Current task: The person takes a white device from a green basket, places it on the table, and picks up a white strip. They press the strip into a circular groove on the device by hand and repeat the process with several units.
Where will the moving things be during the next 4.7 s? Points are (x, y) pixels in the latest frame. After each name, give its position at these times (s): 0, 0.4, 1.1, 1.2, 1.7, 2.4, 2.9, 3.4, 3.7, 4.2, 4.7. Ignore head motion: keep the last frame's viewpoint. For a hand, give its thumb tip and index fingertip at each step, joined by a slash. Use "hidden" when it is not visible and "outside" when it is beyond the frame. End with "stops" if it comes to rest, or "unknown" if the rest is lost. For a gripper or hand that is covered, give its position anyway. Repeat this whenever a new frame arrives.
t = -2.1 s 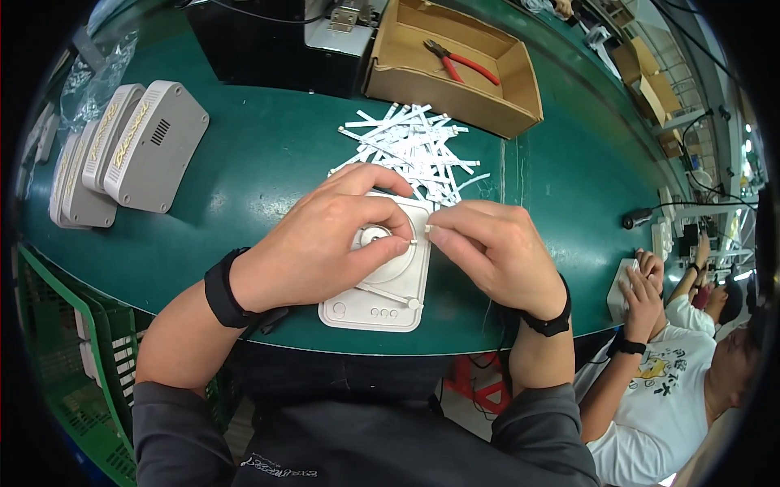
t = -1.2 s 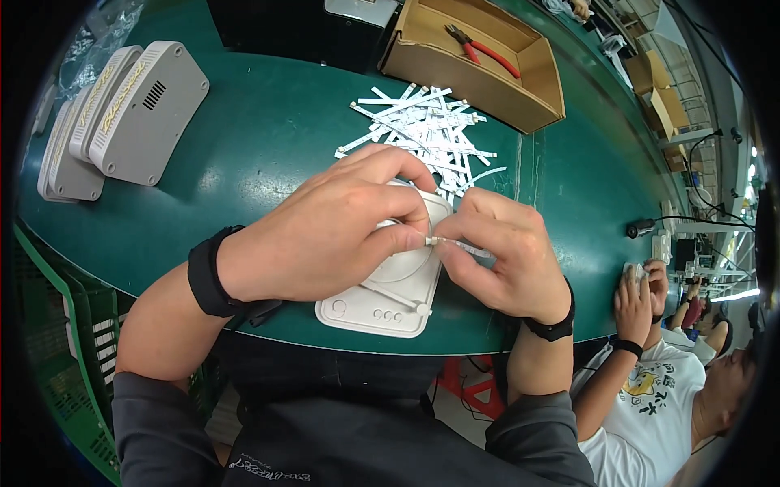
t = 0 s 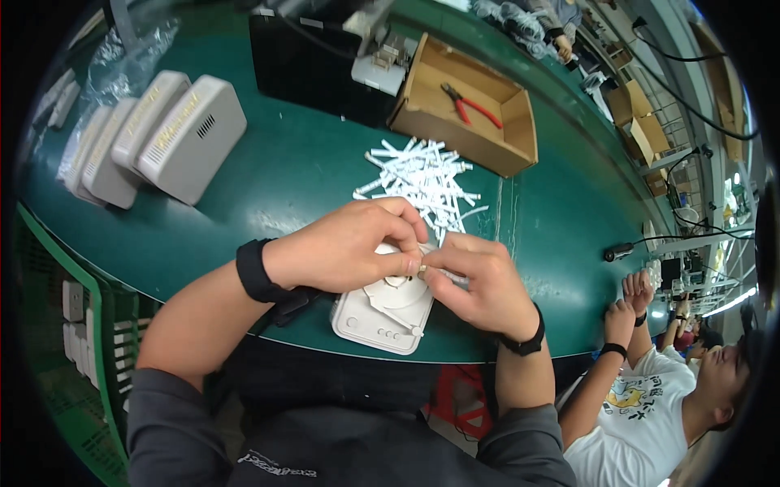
white turntable-style device: (388, 298) (390, 287) (562, 249) (572, 248) stops
white turntable-style device: (195, 138) (195, 138) (271, 183) (289, 223) (346, 275) (378, 245) (389, 251) (389, 251) (389, 251) (389, 251) (382, 250)
white LED strip: (453, 278) (460, 294) (580, 286) (590, 285) (590, 285) (590, 285) (590, 285) (590, 285) (590, 285) (590, 285) hidden
white LED strip: hidden hidden hidden hidden hidden (448, 193) (443, 200) (451, 221) (449, 225) (443, 255) (442, 231)
left hand: (411, 262)/(404, 258) (357, 162)/(348, 155) (253, 224)/(284, 183) (286, 277)/(325, 248) (327, 335)/(338, 293) (341, 280)/(366, 231) (425, 196)/(435, 170) (409, 204)/(416, 192) (409, 209)/(417, 198) (390, 183)/(387, 176) (348, 239)/(356, 224)
right hand: (427, 280)/(427, 263) (384, 329)/(392, 310) (569, 249)/(572, 249) (540, 246)/(544, 245) (372, 206)/(378, 196) (446, 173)/(443, 173) (443, 205)/(452, 197) (433, 222)/(437, 214) (431, 228)/(433, 219) (429, 249)/(425, 241) (430, 224)/(433, 217)

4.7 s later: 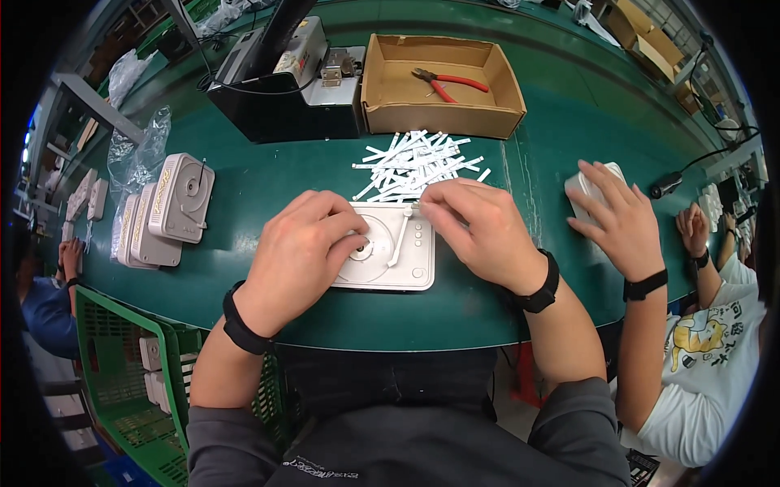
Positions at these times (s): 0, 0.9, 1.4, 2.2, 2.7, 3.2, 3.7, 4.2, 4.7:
white turntable-style device: (380, 247) (382, 253) (386, 255) (381, 259) (379, 261) (369, 236) (372, 227) (385, 263) (387, 263)
white LED strip: (441, 214) (458, 217) (460, 216) (458, 218) (438, 218) (430, 241) (428, 200) (434, 215) (430, 228)
left hand: (355, 244)/(358, 229) (357, 242)/(358, 223) (351, 253)/(356, 227) (352, 239)/(351, 229) (354, 251)/(349, 241) (378, 214)/(384, 202) (374, 217)/(369, 194) (394, 244)/(402, 239) (399, 244)/(401, 238)
right hand: (426, 211)/(429, 203) (412, 239)/(416, 229) (413, 237)/(416, 227) (411, 245)/(413, 235) (420, 223)/(420, 218) (421, 250)/(419, 252) (424, 200)/(419, 191) (430, 219)/(428, 210) (422, 233)/(420, 221)

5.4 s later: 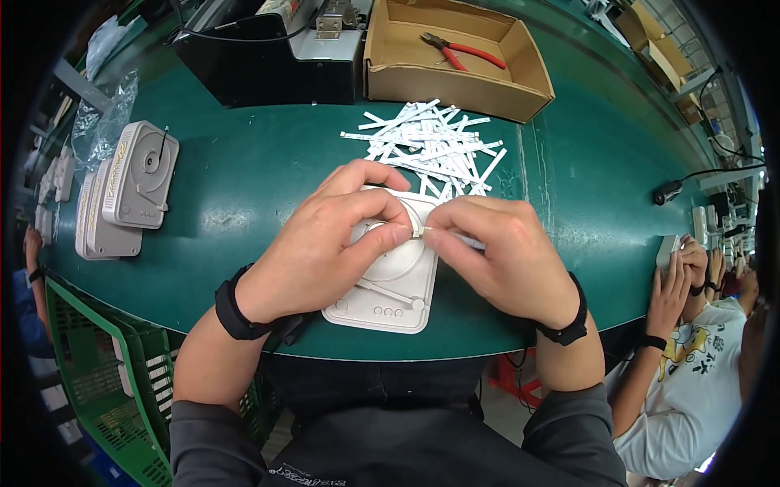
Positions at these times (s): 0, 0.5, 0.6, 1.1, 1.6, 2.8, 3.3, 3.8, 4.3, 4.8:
white turntable-style device: (381, 262) (385, 260) (385, 261) (383, 264) (385, 274) (382, 285) (382, 279) (436, 299) (665, 242) (665, 242)
white LED strip: (457, 236) (458, 233) (456, 233) (458, 238) (461, 241) (465, 252) (455, 248) (511, 279) (669, 241) (669, 241)
right hand: (435, 236)/(438, 227) (434, 239)/(432, 228) (435, 240)/(434, 228) (430, 243)/(428, 231) (432, 250)/(428, 239) (431, 265)/(429, 260) (438, 269)/(443, 244) (463, 329)/(474, 326) (513, 220)/(522, 214) (466, 197)/(473, 191)

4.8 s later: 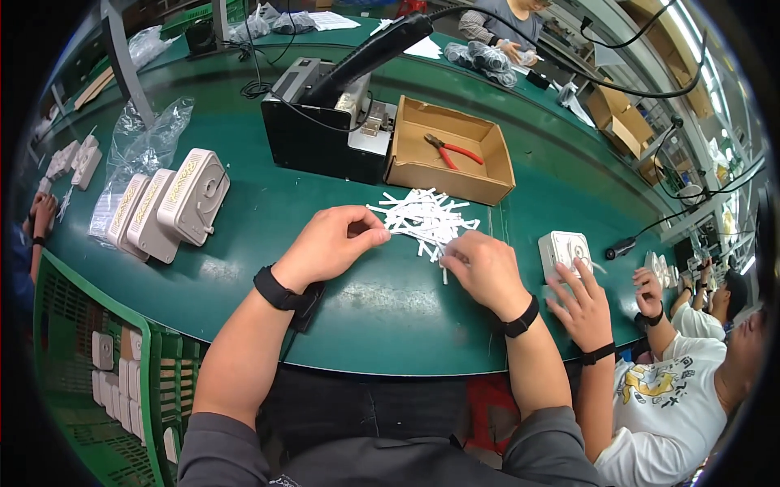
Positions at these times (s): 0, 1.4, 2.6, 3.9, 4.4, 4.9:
white turntable-style device: (195, 196) (196, 196) (407, 290) (410, 285) (405, 290) (411, 305)
white LED strip: (448, 257) (470, 236) (451, 272) (453, 256) (443, 270) (444, 275)
left hand: (387, 234)/(377, 235) (199, 185)/(188, 162) (413, 283)/(418, 269) (415, 284)/(426, 263) (407, 290)/(408, 279) (421, 296)/(430, 279)
right hand: (449, 260)/(454, 256) (477, 236)/(472, 232) (446, 274)/(440, 267) (456, 256)/(448, 257) (445, 272)/(438, 272) (444, 278)/(438, 279)

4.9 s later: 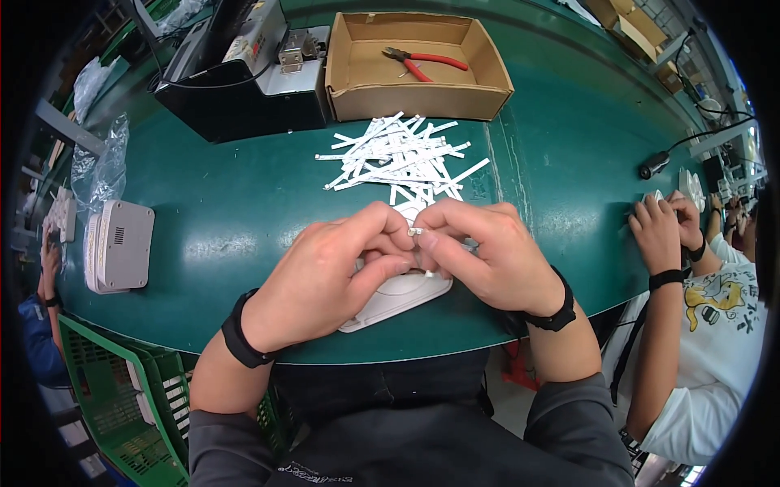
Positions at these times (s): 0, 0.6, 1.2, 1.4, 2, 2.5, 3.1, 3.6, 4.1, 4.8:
white turntable-style device: (390, 278) (390, 268) (373, 253) (376, 252) (374, 253) (375, 253) (373, 253) (373, 253) (368, 253) (357, 254)
white LED strip: (427, 233) (428, 224) (443, 234) (444, 230) (441, 235) (440, 241) (448, 251) (444, 246) (438, 253) (452, 245)
left hand: (400, 264)/(408, 241) (404, 276)/(410, 264) (387, 244)/(387, 236) (388, 243)/(383, 236) (384, 244)/(380, 239) (387, 249)/(383, 244) (389, 252)/(385, 248) (389, 247)/(383, 242) (383, 246)/(377, 245) (338, 197)/(340, 192)
right hand: (426, 238)/(419, 238) (423, 229)/(420, 232) (422, 236)/(416, 227) (424, 241)/(420, 231) (420, 244)/(417, 236) (414, 247)/(414, 243) (415, 259)/(410, 260) (411, 254)/(408, 258) (408, 256)/(404, 254) (421, 250)/(422, 244)

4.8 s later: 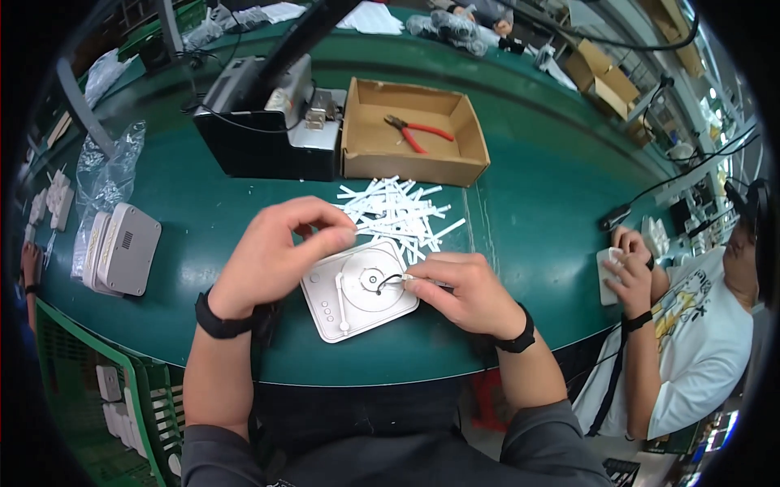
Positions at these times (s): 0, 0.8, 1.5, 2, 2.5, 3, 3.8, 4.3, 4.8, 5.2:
white turntable-style device: (360, 289) (415, 314) (566, 236) stops
white turntable-style device: (129, 250) (129, 250) (129, 250) (129, 250) (129, 250) (129, 250) (193, 271) (282, 271) (335, 288) (340, 292)
white LED strip: (436, 285) (526, 237) (580, 204) stops
white LED strip: hidden hidden (442, 250) (431, 244) (431, 240) (467, 215) (448, 222) (442, 222) (435, 225) (428, 231)
left hand: (348, 240)/(348, 236) (371, 294)/(372, 284) (371, 275)/(365, 269) (374, 278)/(365, 271) (368, 280)/(360, 270) (173, 210)/(155, 185) (210, 307)/(167, 249) (269, 301)/(225, 239) (308, 310)/(276, 234) (329, 321)/(335, 262)
right hand: (410, 288)/(411, 284) (361, 382)/(366, 341) (473, 256)/(476, 240) (435, 221)/(434, 213) (440, 219)/(435, 212) (469, 217)/(464, 216) (452, 224)/(446, 220) (445, 226)/(440, 222) (436, 228)/(431, 224) (430, 235)/(425, 231)

